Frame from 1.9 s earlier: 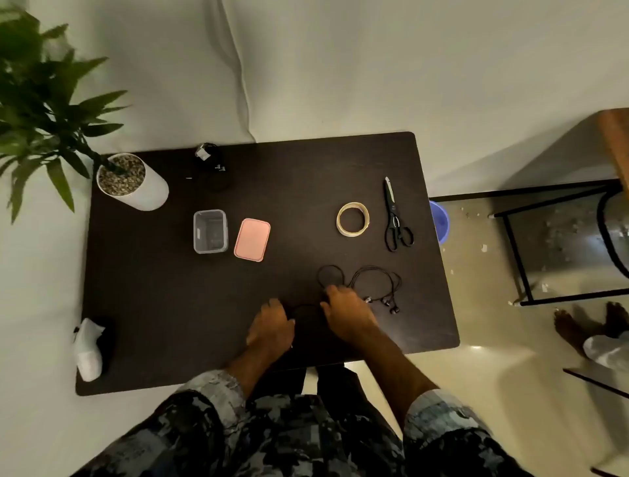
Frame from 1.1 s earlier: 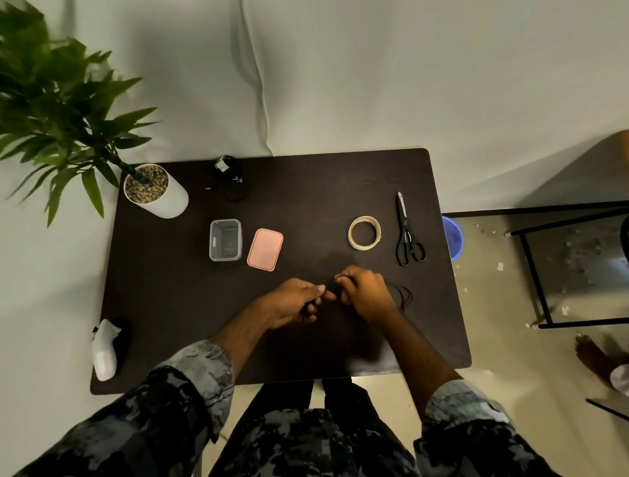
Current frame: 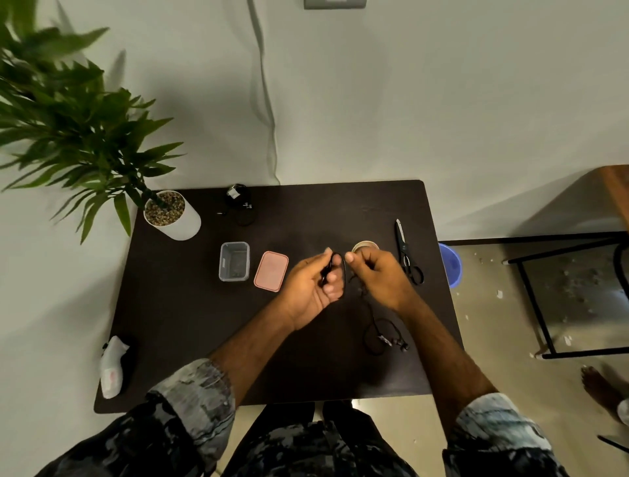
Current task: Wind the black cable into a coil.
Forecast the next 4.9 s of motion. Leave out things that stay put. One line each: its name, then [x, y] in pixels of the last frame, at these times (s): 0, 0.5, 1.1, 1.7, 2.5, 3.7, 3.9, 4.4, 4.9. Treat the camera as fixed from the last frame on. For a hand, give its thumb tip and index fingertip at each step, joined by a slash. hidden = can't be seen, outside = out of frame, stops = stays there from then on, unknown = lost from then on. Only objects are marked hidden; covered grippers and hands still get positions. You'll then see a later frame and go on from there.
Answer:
black earphone cable: [354, 290] [329, 258] [346, 256] [340, 239] [336, 247] [330, 251] [328, 253] [333, 258] [327, 252]
left hand: [329, 250]/[340, 261] [301, 223]/[317, 225] [326, 226]/[341, 244] [326, 222]/[346, 238] [329, 224]/[349, 231] [315, 238]/[319, 264] [314, 241]/[316, 268] [312, 236]/[329, 252] [309, 232]/[317, 257]
right hand: [345, 256]/[356, 276] [329, 265]/[329, 278] [347, 237]/[352, 257] [348, 242]/[353, 264] [345, 264]/[345, 287] [347, 264]/[343, 257] [347, 264]/[343, 264] [353, 263]/[346, 266] [348, 262]/[339, 267]

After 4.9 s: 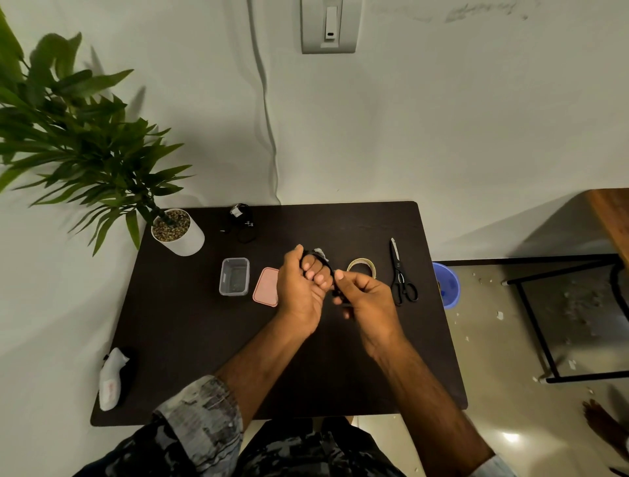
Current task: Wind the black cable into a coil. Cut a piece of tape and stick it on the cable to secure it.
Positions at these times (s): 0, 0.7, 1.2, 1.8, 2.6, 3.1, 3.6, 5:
black earphone cable: [319, 266] [335, 268] [339, 314] [336, 314] [327, 286] [318, 271] [330, 272] [342, 275]
roll of masking tape: [361, 270] [361, 270] [361, 270] [361, 270] [358, 267] [343, 273] [345, 270] [352, 284]
left hand: [303, 247]/[309, 269] [317, 254]/[335, 268] [340, 287]/[345, 294] [336, 294]/[340, 311] [324, 277]/[328, 292] [313, 262]/[319, 278] [328, 275]/[330, 286] [340, 274]/[347, 287]
right hand: [339, 275]/[331, 280] [353, 266]/[343, 273] [344, 295]/[343, 299] [345, 298]/[347, 299] [367, 282]/[368, 285] [351, 286]/[357, 272] [348, 278]/[354, 270] [383, 269]/[383, 275]

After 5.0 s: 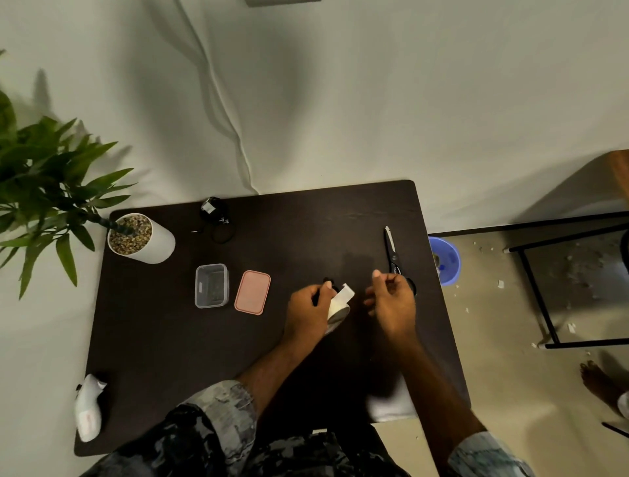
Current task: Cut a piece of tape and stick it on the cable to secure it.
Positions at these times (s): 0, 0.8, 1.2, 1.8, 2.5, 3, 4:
black earphone cable: [328, 285] [318, 280] [297, 267] [312, 275] [317, 282] [317, 282] [325, 266]
roll of masking tape: [337, 312] [326, 298] [308, 284] [315, 294] [318, 302] [320, 303] [328, 282]
black-handled scissors: [395, 263] [397, 283] [370, 308] [337, 316] [341, 323] [341, 318] [365, 312]
small piece of tape: hidden hidden hidden hidden [341, 296] [339, 294] [363, 292]
left hand: [327, 284]/[335, 299] [319, 272]/[320, 285] [301, 256]/[303, 279] [316, 268]/[309, 290] [321, 275]/[315, 297] [320, 276]/[319, 294] [324, 270]/[321, 280]
right hand: [375, 274]/[376, 280] [389, 306]/[407, 306] [356, 338]/[368, 337] [327, 360]/[336, 341] [336, 359]/[340, 350] [341, 354]/[344, 362] [377, 343]/[385, 344]

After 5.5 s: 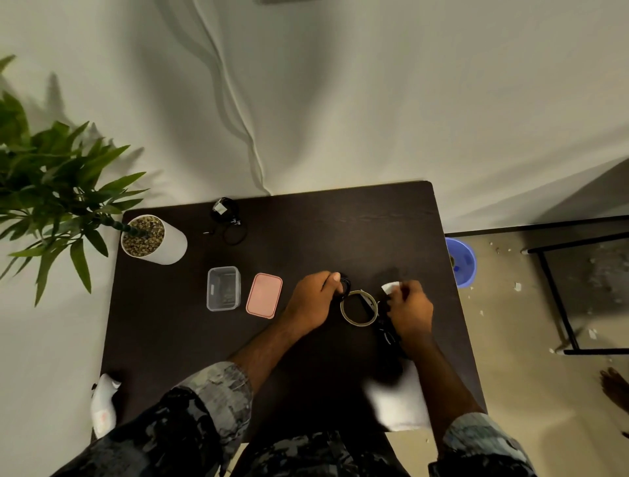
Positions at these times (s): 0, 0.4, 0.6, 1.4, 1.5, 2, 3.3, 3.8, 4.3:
black earphone cable: [341, 288] [355, 306] [359, 314] [364, 333] [364, 334] [363, 334] [358, 336] [370, 333] [332, 326]
small piece of tape: [390, 288] [372, 275] [367, 296] [375, 323] [375, 324] [369, 318] [356, 326] [367, 325] [337, 317]
left hand: [334, 272]/[340, 293] [349, 285]/[351, 311] [353, 291]/[355, 316] [368, 323]/[366, 347] [367, 325]/[364, 349] [361, 316]/[361, 340] [354, 324]/[352, 329] [365, 323]/[366, 334] [320, 316]/[323, 314]
right hand: [397, 286]/[396, 289] [374, 274]/[368, 280] [370, 293]/[366, 302] [375, 326]/[380, 321] [377, 328]/[389, 318] [376, 329]/[374, 321] [361, 330]/[358, 327] [371, 339]/[367, 326] [343, 324]/[341, 318]

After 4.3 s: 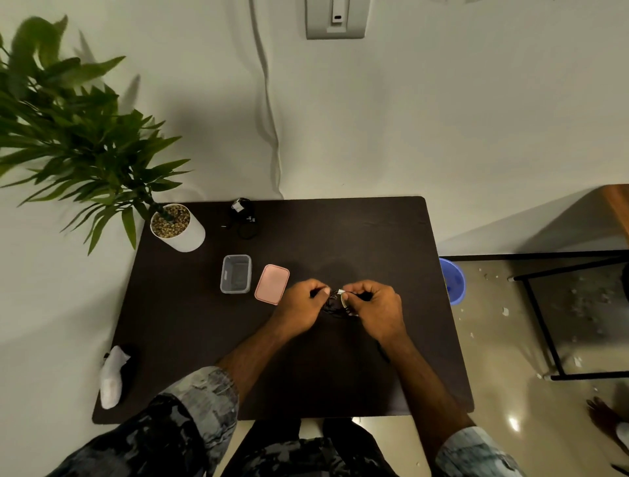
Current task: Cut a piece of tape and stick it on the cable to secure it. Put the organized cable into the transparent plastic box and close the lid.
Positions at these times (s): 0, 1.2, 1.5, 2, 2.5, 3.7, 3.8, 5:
black earphone cable: [336, 301] [311, 314] [314, 316] [285, 314] [288, 317] [285, 319] [285, 319] hidden
small piece of tape: [341, 293] [318, 309] [321, 311] [293, 310] [296, 310] [293, 315] [293, 315] hidden
transparent plastic box: [236, 273] [263, 299] [283, 315] [283, 318] [287, 318] [284, 320] [284, 319] [294, 311]
pink plastic lid: [272, 284] [296, 289] [301, 288] [300, 286] [300, 286] [313, 294] [316, 285] [294, 307]
left hand: [326, 290]/[328, 291] [264, 332]/[265, 315] [289, 348]/[293, 331] [272, 326]/[272, 315] [280, 332]/[279, 322] [272, 335]/[271, 323] [272, 334]/[271, 322] [280, 309]/[275, 289]
right hand: [346, 296]/[345, 291] [319, 312]/[320, 309] [323, 312]/[324, 311] [291, 316]/[295, 314] [288, 334]/[293, 317] [317, 310]/[319, 305] [321, 302]/[323, 298] [310, 309]/[310, 299]

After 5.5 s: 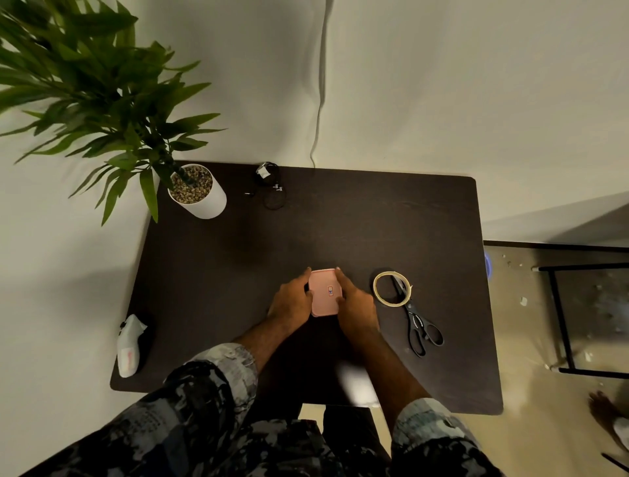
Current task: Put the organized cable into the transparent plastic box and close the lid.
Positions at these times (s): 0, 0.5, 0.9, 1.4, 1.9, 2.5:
roll of masking tape: [392, 288] [392, 288] [392, 288] [367, 298] stops
black-handled scissors: [415, 319] [415, 319] [415, 319] [415, 319] [418, 305] [440, 294]
transparent plastic box: [325, 296] [326, 295] [326, 286] [320, 277] [320, 277] [324, 271]
pink plastic lid: [325, 292] [326, 292] [326, 283] [320, 274] [320, 274] [324, 268]
left hand: [310, 292]/[304, 266] [322, 302]/[310, 273] [324, 305]/[311, 269] [317, 295]/[307, 264] [317, 293]/[306, 263] [320, 288]/[314, 262]
right hand: [342, 296]/[340, 270] [341, 296]/[341, 269] [368, 300]/[380, 292] [366, 317]/[368, 313] [417, 320]/[420, 299] [374, 312]/[378, 296]

